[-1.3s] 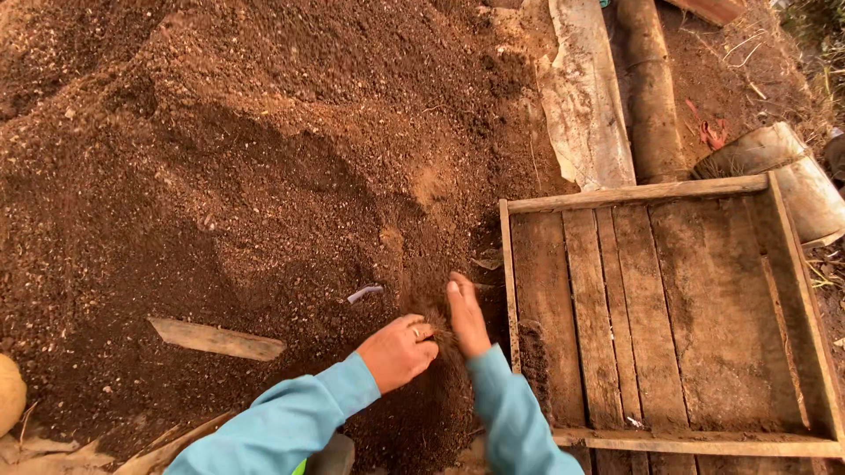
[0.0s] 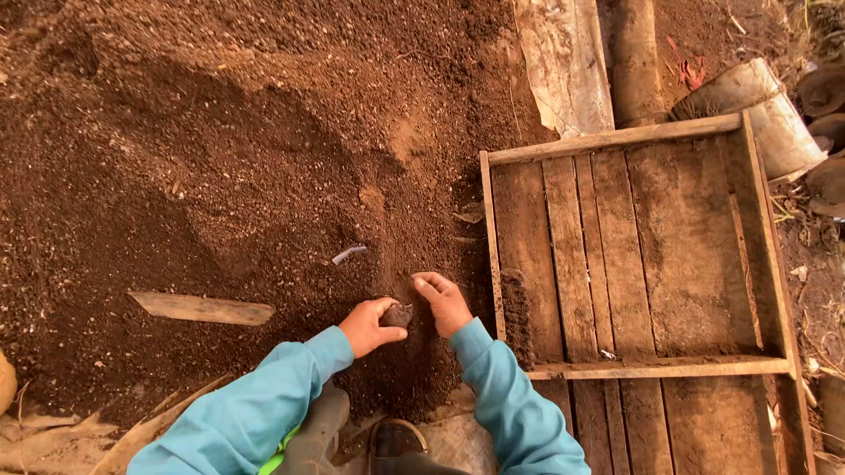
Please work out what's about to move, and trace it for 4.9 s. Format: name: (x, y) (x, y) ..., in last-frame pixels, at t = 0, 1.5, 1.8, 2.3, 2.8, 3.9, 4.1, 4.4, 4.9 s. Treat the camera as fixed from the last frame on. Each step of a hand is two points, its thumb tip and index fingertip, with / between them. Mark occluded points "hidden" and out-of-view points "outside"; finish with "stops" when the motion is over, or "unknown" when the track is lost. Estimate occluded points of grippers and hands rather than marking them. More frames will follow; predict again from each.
small plastic seedling bag: (396, 315) (497, 260) (510, 271) stops
small plastic seedling bag: hidden hidden hidden (403, 297) (416, 332) (395, 344) (387, 327) (391, 309) (396, 286)
left hand: (406, 335)/(405, 315) (351, 258)/(347, 259) (345, 254)/(335, 256) (392, 292)/(402, 289) (413, 333)/(417, 319) (393, 334)/(401, 330) (387, 324)/(396, 322) (435, 326)/(428, 325) (419, 314)/(411, 313)
right hand: (416, 282)/(412, 277) (502, 271)/(498, 246) (446, 242)/(435, 216) (414, 286)/(414, 261) (428, 320)/(427, 306) (414, 358)/(409, 340) (439, 269)/(454, 248) (441, 242)/(427, 243) (404, 241)/(407, 247)

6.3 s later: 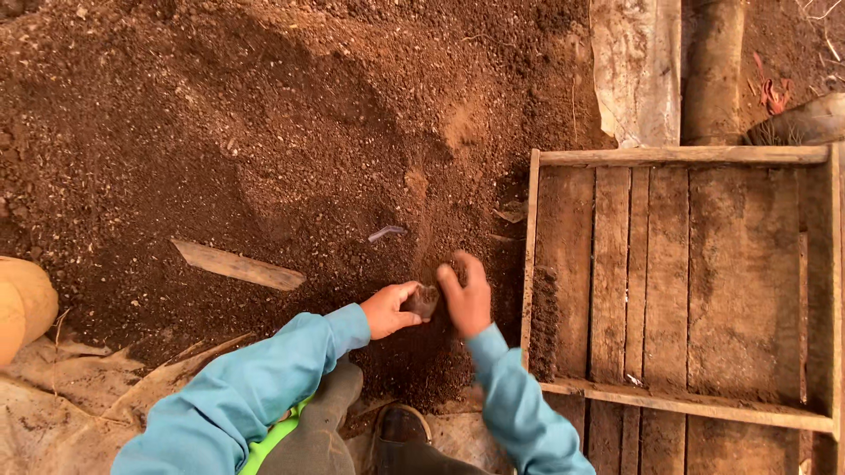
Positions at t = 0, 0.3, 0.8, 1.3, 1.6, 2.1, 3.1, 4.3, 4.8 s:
small plastic seedling bag: (422, 302) (422, 298) (567, 245) (556, 254) (549, 260) stops
small plastic seedling bag: hidden hidden hidden (398, 232) (440, 296) (442, 286) (453, 289) (430, 301) (419, 302)
left hand: (429, 322)/(431, 312) (430, 316)/(421, 315) (390, 237)/(387, 227) (385, 231)/(377, 227) (447, 284)/(445, 294) (441, 280)/(433, 289) (450, 295)/(456, 292) (443, 338)/(440, 292) (427, 324)/(428, 320)
right hand: (443, 272)/(455, 261) (445, 286)/(433, 276) (577, 259)/(563, 240) (481, 227)/(497, 188) (454, 207)/(436, 214) (462, 221)/(452, 232) (463, 229)/(456, 246) (452, 306)/(453, 268) (436, 264)/(438, 262)

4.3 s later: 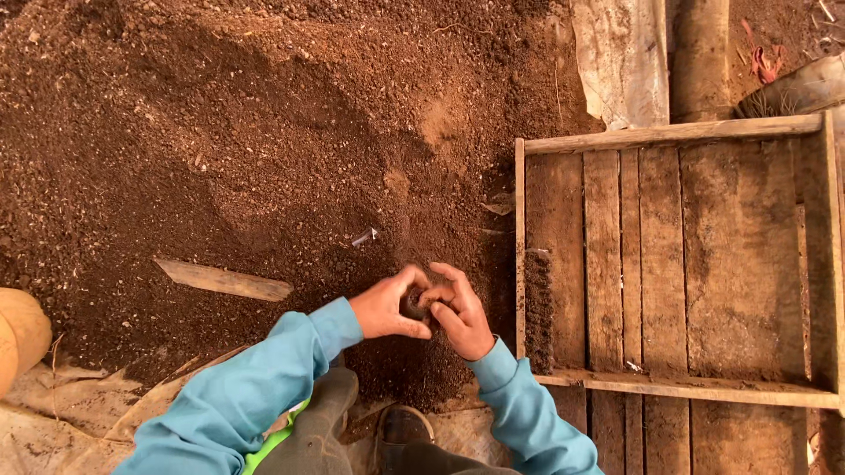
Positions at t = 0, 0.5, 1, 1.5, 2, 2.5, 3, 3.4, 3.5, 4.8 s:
small plastic seedling bag: (416, 305) (408, 305) (437, 291) (487, 271) (536, 251) (536, 251) (536, 251) (536, 251) (536, 251) hidden
small plastic seedling bag: hidden hidden hidden (372, 230) (429, 275) (425, 270) (430, 266) (419, 307) (414, 311) (531, 243)
left hand: (432, 342)/(427, 295) (418, 327)/(419, 322) (416, 313)/(432, 263) (370, 236)/(369, 239) (426, 282)/(431, 287) (428, 287)/(422, 281) (427, 291)/(420, 291) (425, 335)/(424, 314) (425, 332)/(432, 313) (358, 251)/(361, 243)
right hand: (438, 309)/(437, 270) (422, 266)/(426, 263) (447, 303)/(440, 276) (532, 264)/(532, 230) (438, 211)/(430, 215) (434, 218)/(435, 228) (465, 266)/(454, 253) (418, 326)/(430, 296) (406, 330)/(410, 324) (531, 259)/(539, 223)

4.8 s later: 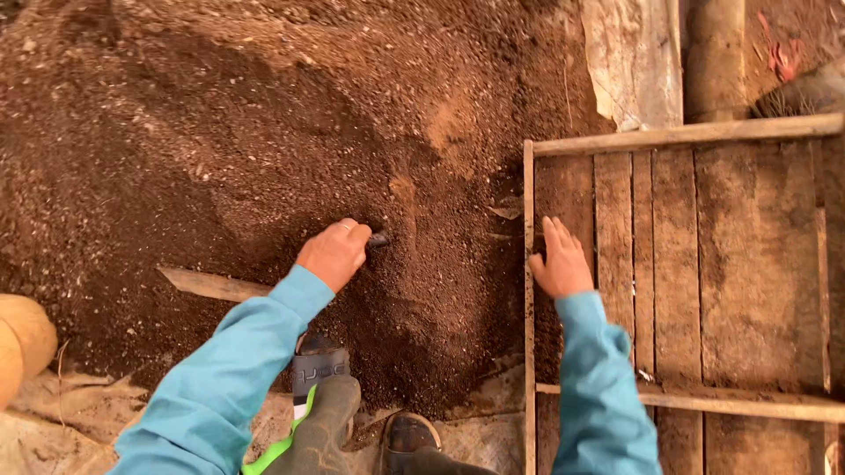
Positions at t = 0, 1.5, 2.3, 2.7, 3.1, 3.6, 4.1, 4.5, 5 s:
bundle of small plastic bags: (375, 240) (375, 240) (375, 240) (375, 240) (375, 240) (375, 240) (370, 214) (341, 216) (341, 244)
small plastic seedling bag: hidden (427, 280) (430, 272) (412, 306) (413, 310) (426, 299) (538, 229) stops
left hand: (359, 253)/(363, 245) (426, 299)/(419, 294) (432, 298)/(425, 293) (427, 339)/(422, 307) (427, 332)/(424, 316) (425, 315)/(439, 280) (366, 231)/(355, 237) (358, 227)/(350, 226) (365, 234)/(361, 238)
right hand: (538, 262)/(547, 224) (422, 218)/(423, 232) (458, 255)/(443, 244) (430, 315)/(443, 272) (433, 276)/(454, 259) (429, 317)/(430, 288) (536, 239)/(538, 224) (457, 210)/(457, 172) (458, 264)/(463, 240)

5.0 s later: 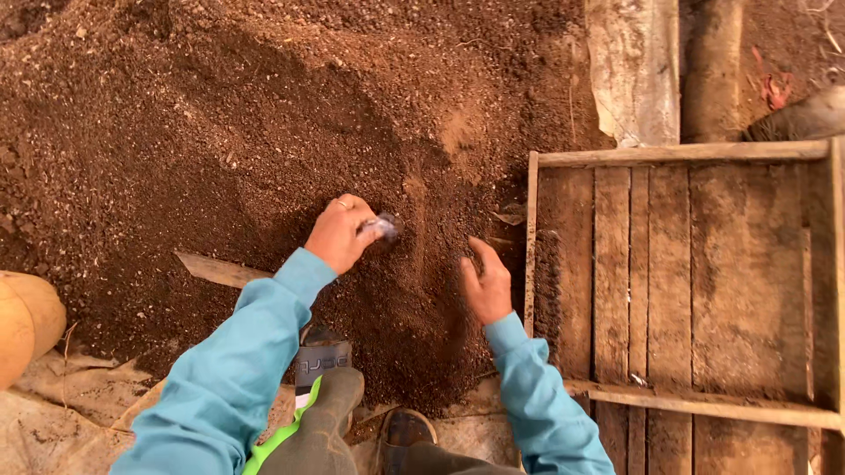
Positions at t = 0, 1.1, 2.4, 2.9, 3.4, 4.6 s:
flat wooden scraper: (230, 273) (230, 273) (230, 273) (230, 269) (213, 307) hidden
bundle of small plastic bags: (380, 227) outside outside outside outside outside
left hand: (380, 234)/(376, 237) (422, 377)/(451, 363) outside outside outside outside
right hand: (465, 266)/(471, 244) (477, 462)/(506, 349) outside (219, 326)/(208, 275) (212, 337)/(217, 334) (380, 444)/(380, 435)

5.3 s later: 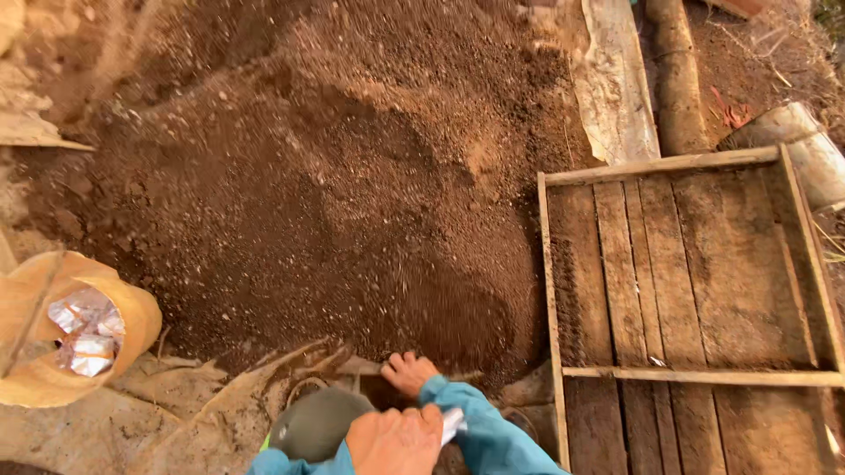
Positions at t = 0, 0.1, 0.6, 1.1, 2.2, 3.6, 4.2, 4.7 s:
flat wooden scraper: (367, 367) (372, 349) (392, 238) (357, 268) stops
bundle of small plastic bags: (450, 424) (444, 423) (458, 426) (530, 341) (452, 238) (463, 239) stops
small plastic seedling bag: hidden hidden hidden hidden hidden (497, 278) (507, 300) (504, 304)
left hand: (418, 438)/(417, 430) (419, 442)/(415, 440) (428, 445)/(421, 419) (513, 357)/(505, 355) (445, 251)/(438, 237) (498, 279)/(501, 288) (503, 297)/(507, 303) (505, 306)/(506, 295)
right hand: (390, 376)/(384, 368) (402, 359)/(396, 352) (411, 271)/(409, 250) (534, 347)/(535, 334) (459, 261)/(466, 249) (501, 289)/(497, 290) (527, 298)/(513, 327) (521, 310)/(500, 326)

